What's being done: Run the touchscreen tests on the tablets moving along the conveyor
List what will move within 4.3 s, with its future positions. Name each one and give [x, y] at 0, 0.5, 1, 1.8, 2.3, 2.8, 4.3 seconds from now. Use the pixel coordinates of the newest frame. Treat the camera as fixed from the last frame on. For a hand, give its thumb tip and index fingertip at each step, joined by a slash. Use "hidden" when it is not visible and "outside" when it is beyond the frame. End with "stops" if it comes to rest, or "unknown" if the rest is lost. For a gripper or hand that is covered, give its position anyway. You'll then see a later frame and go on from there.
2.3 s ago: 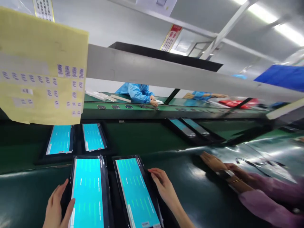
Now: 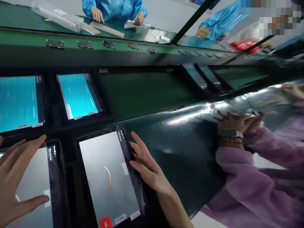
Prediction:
black tray with two tablets: [74, 190] [74, 190] [74, 190] [74, 190] [74, 190] [54, 159] outside
right hand: [131, 159]/[133, 133] [131, 159]/[131, 134] [128, 158]/[129, 134] [120, 164]/[125, 131] unknown

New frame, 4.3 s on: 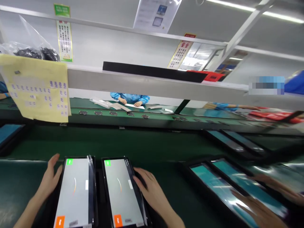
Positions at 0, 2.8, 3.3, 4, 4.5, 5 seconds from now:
black tray with two tablets: [100, 196] [106, 145] stops
black foam tray: [9, 138] hidden outside [102, 227] stops
black tablet: [8, 133] hidden outside [130, 225] stops

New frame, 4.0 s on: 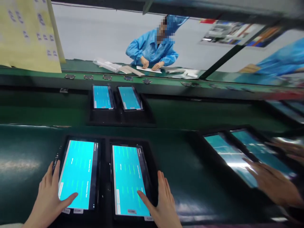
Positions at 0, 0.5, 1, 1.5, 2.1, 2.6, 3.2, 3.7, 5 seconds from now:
left hand: [74, 187]/[59, 162] [74, 159]/[69, 140] [80, 153]/[71, 133] [73, 168]/[65, 148] [77, 170]/[66, 147] [74, 170]/[64, 149] [85, 144]/[85, 143] [89, 141]/[85, 142] [135, 156]/[131, 147]
right hand: [143, 191]/[161, 173] [137, 177]/[130, 171] [142, 174]/[142, 165] [140, 172]/[151, 156] [134, 174]/[149, 156] [136, 175]/[148, 158] [125, 147]/[125, 145] [123, 139]/[130, 147] [109, 153]/[99, 141]

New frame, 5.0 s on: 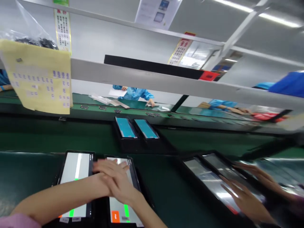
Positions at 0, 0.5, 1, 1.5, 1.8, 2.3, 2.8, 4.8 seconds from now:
left hand: [127, 182]/[124, 174] [141, 148]/[137, 131] [99, 114]/[105, 118] [73, 149]/[74, 146] [71, 151]/[71, 141] [68, 171]/[62, 157] [73, 157]/[61, 146] unknown

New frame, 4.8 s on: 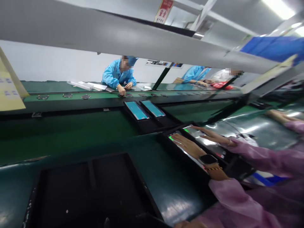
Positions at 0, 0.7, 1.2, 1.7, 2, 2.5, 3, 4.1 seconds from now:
black tablet: hidden hidden [62, 177] [62, 188] stops

